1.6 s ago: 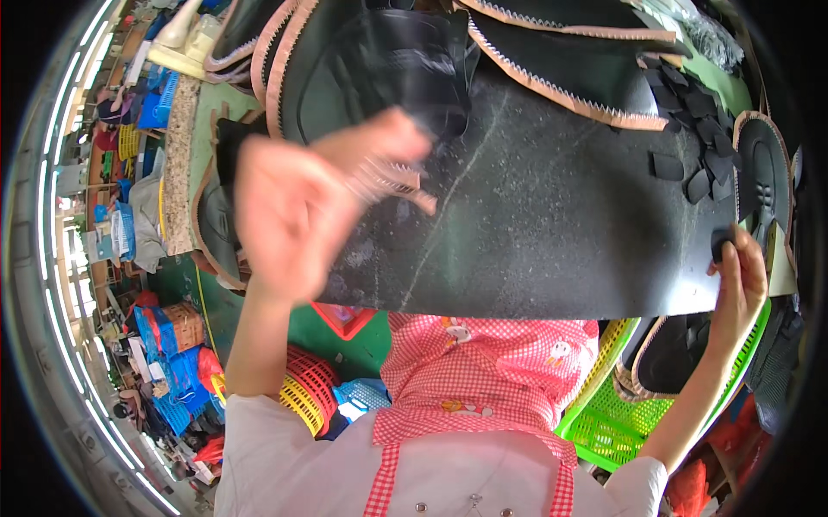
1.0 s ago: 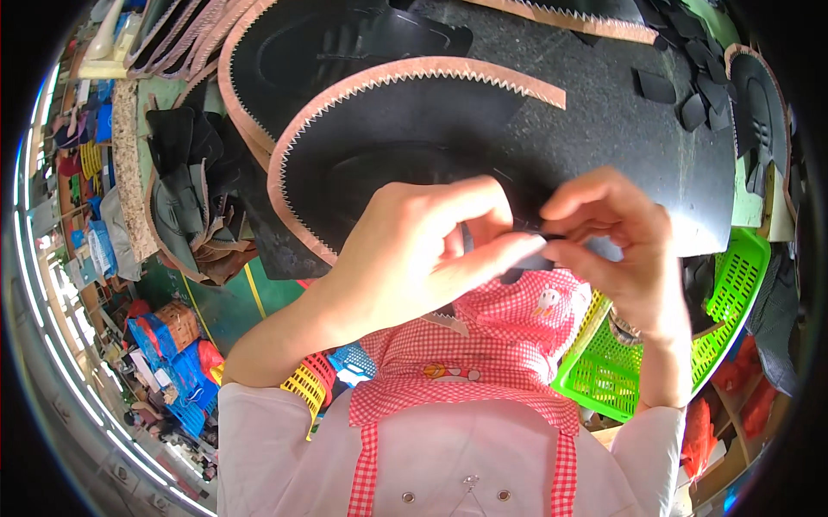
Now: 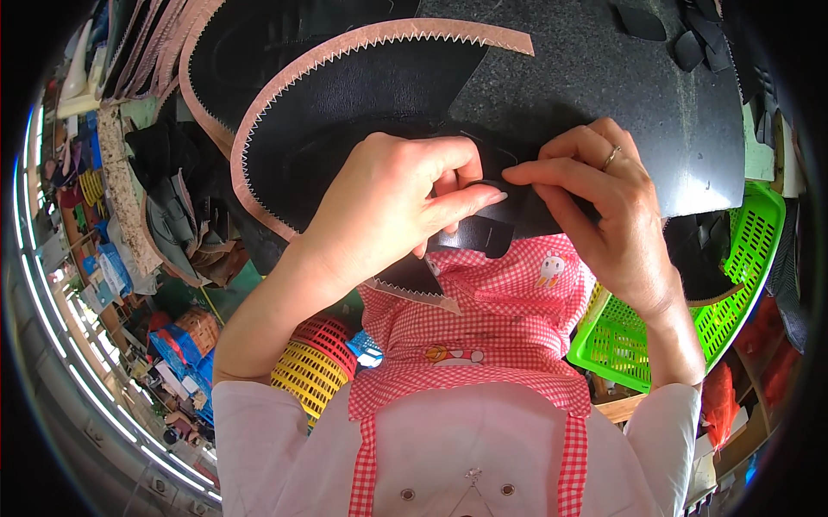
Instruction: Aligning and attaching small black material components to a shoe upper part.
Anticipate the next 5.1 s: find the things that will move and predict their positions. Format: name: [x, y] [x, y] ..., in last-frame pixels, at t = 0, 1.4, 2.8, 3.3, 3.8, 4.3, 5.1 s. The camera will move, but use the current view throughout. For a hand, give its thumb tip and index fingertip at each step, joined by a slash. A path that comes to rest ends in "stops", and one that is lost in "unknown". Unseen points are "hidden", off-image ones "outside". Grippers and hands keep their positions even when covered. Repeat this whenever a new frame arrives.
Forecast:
black shoe upper with tan trim: [259, 32] [284, 50] [294, 75] [288, 75] [286, 74] [287, 60] [309, 21]
small black patch: [639, 22] [639, 22] [454, 111] [452, 110] [453, 110] [447, 113] hidden
left hand: [488, 200]/[469, 199] [322, 206]/[359, 157] [432, 97]/[414, 104] [432, 98]/[414, 105] [434, 98]/[416, 105] [399, 126]/[363, 104] [240, 265]/[209, 203]

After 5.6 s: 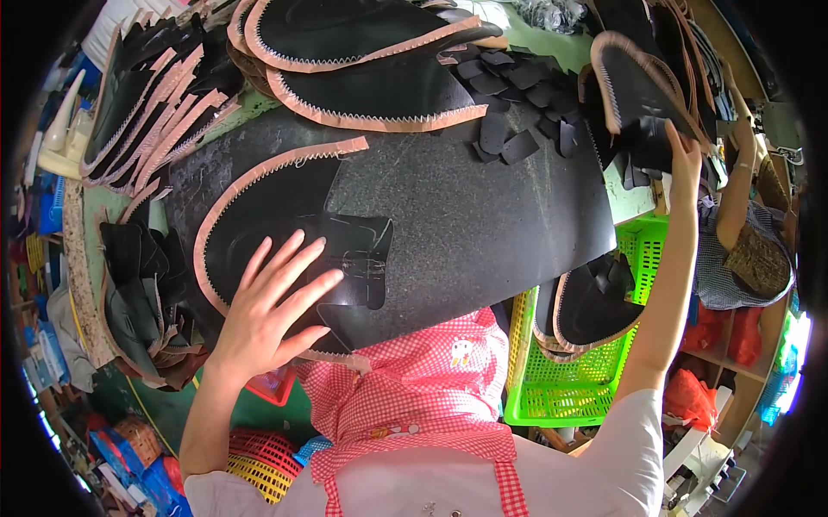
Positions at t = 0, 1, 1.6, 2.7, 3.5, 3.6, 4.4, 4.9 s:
black shoe upper with tan trim: [643, 97] [617, 104] [617, 104] [617, 104] [617, 104] [617, 104] hidden hidden
black shoe upper with tan trim: [285, 233] [288, 245] [283, 243] [279, 235] [674, 56] [671, 74] [620, 99] [620, 99]
black shoe upper with tan trim: [343, 26] [343, 26] [343, 26] [343, 26] [343, 26] [343, 26] [303, 259] [287, 232]
small black patch: [520, 147] [475, 227] [388, 271] [379, 265] hidden hidden hidden hidden
small black patch: hidden [510, 147] [510, 147] [510, 147] [510, 147] [510, 147] [531, 177] [389, 269]
left hand: [325, 332]/[335, 276] [361, 306]/[358, 277] [376, 269]/[368, 282] [334, 298]/[311, 285] [233, 190]/[226, 145] [287, 129]/[284, 78] [306, 371]/[312, 344] [379, 270]/[366, 274]
right hand: [673, 123]/[677, 123] [487, 228]/[482, 217] [431, 243]/[407, 230] [413, 263]/[393, 249] [702, 129]/[706, 117] [686, 124]/[685, 105] [538, 184]/[533, 171] [438, 244]/[419, 235]

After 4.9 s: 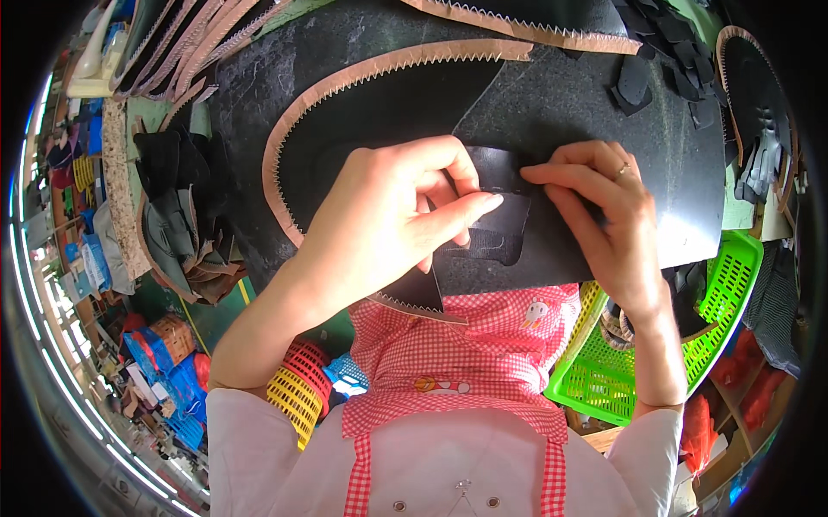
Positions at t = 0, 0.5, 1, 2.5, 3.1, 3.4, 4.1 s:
black shoe upper with tan trim: [369, 136] [363, 133] [348, 144] [192, 203] [195, 202] [159, 230] [664, 291]
stack of black shoe uppers: [184, 213] [184, 213] [184, 213] [184, 213] [210, 215] [160, 228] [659, 297]
left hand: [483, 206]/[465, 207] [485, 201]/[468, 201] [485, 202]/[462, 195] [156, 113]/[149, 99] [156, 182]/[170, 170] [146, 243]/[152, 218] [640, 317]/[662, 306]
right hand: [558, 192]/[541, 174] [554, 195]/[536, 179] [533, 201]/[534, 180] [667, 155]/[668, 134] [202, 256]/[210, 231] [192, 287]/[205, 236] [680, 315]/[691, 292]

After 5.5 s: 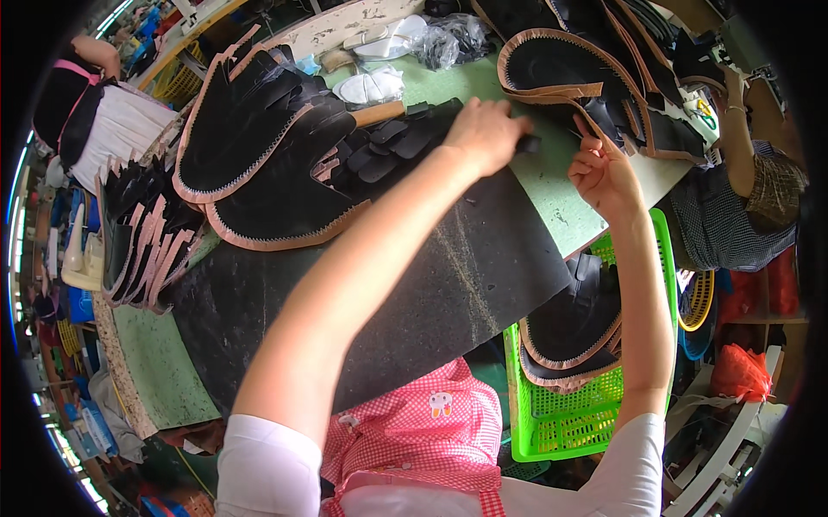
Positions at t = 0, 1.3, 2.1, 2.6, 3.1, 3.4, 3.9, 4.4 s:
black shoe upper with tan trim: [569, 84] [534, 104] stops
black shoe upper with tan trim: [239, 127] [203, 111] [261, 349] [255, 339] [257, 336] [253, 340] [255, 341] [137, 372]
small black patch: hidden [437, 213] [370, 369] [344, 352] [348, 352] [344, 352] [339, 352] [122, 382]
left hand: [505, 147]/[517, 131] [185, 145]/[194, 136] [323, 392]/[317, 379] [335, 356]/[329, 362] [338, 357]/[331, 363] [339, 355]/[331, 362] [318, 408]/[299, 384] [154, 447]/[140, 444]
right hand: [593, 123]/[576, 116] [450, 224]/[437, 206] [381, 357]/[375, 346] [377, 327]/[356, 323] [379, 328]/[357, 324] [369, 340]/[353, 326] [376, 350]/[347, 342] [413, 249]/[388, 239]

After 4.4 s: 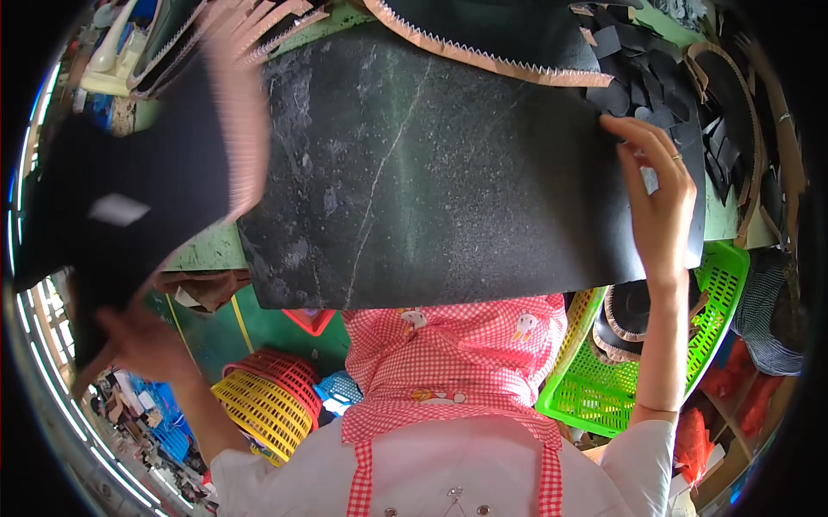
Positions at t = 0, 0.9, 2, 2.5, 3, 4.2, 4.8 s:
black shoe upper with tan trim: [142, 194] [211, 192] [211, 192] [211, 192] [211, 192] hidden hidden
black shoe upper with tan trim: hidden [419, 85] [378, 160] [379, 159] [380, 160] [183, 193] [188, 188]
small black patch: hidden [612, 135] [498, 233] [495, 233] [495, 233] hidden hidden
small black patch: hidden hidden hidden hidden hidden [606, 170] [630, 173]
left hand: [138, 300]/[121, 295] [392, 202]/[441, 175] [494, 232]/[473, 242] [492, 229]/[470, 244] [492, 234]/[461, 245] [137, 204]/[118, 181] [454, 60]/[494, 1]
right hand: [619, 150]/[605, 125] [633, 162]/[633, 148] [552, 217]/[537, 199] [553, 217]/[537, 197] [542, 222]/[535, 199] [609, 176]/[601, 158] [627, 177]/[633, 167]

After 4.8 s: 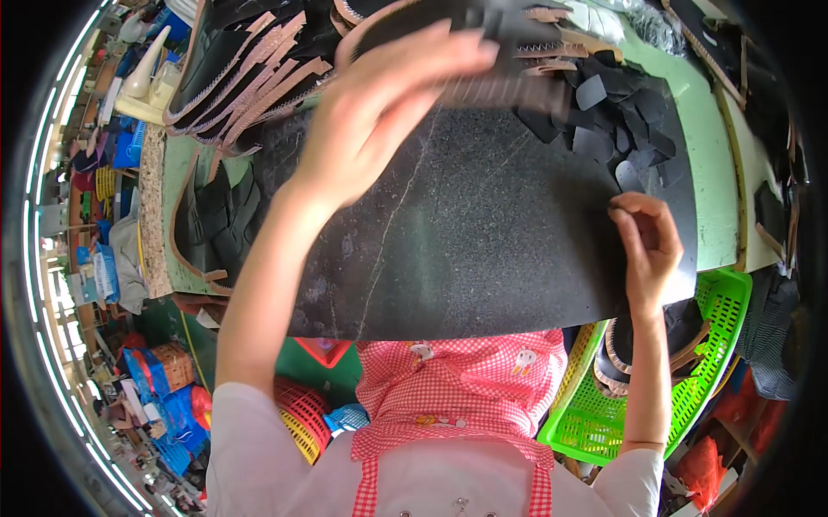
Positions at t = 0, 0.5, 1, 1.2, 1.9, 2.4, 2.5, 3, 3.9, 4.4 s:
black shoe upper with tan trim: [453, 52] [384, 197] [387, 193] [390, 191] [409, 190] [401, 223] [404, 217] [229, 225] stops
black shoe upper with tan trim: hidden hidden hidden hidden hidden hidden hidden [430, 9] [398, 208] [384, 197]
small black patch: [616, 211] [497, 264] [493, 265] [492, 264] [481, 256] [478, 253] [477, 253] hidden hidden hidden
small black patch: hidden hidden hidden hidden hidden hidden hidden [630, 174] [590, 219] [477, 260]
left hand: [442, 124]/[472, 68] [465, 281]/[460, 263] [485, 258]/[468, 263] [486, 257]/[466, 262] [429, 245]/[404, 235] [360, 185]/[341, 151] [350, 178]/[323, 137] [219, 178]/[188, 142] [355, 322]/[408, 295] [464, 261]/[450, 268]
right hand: [614, 214]/[619, 205] [514, 269]/[513, 257] [544, 248]/[529, 235] [545, 249]/[529, 235] [516, 274]/[507, 261] [525, 285]/[486, 255] [524, 283]/[489, 255] [632, 193]/[638, 177] [607, 220]/[616, 192] [534, 243]/[517, 232]

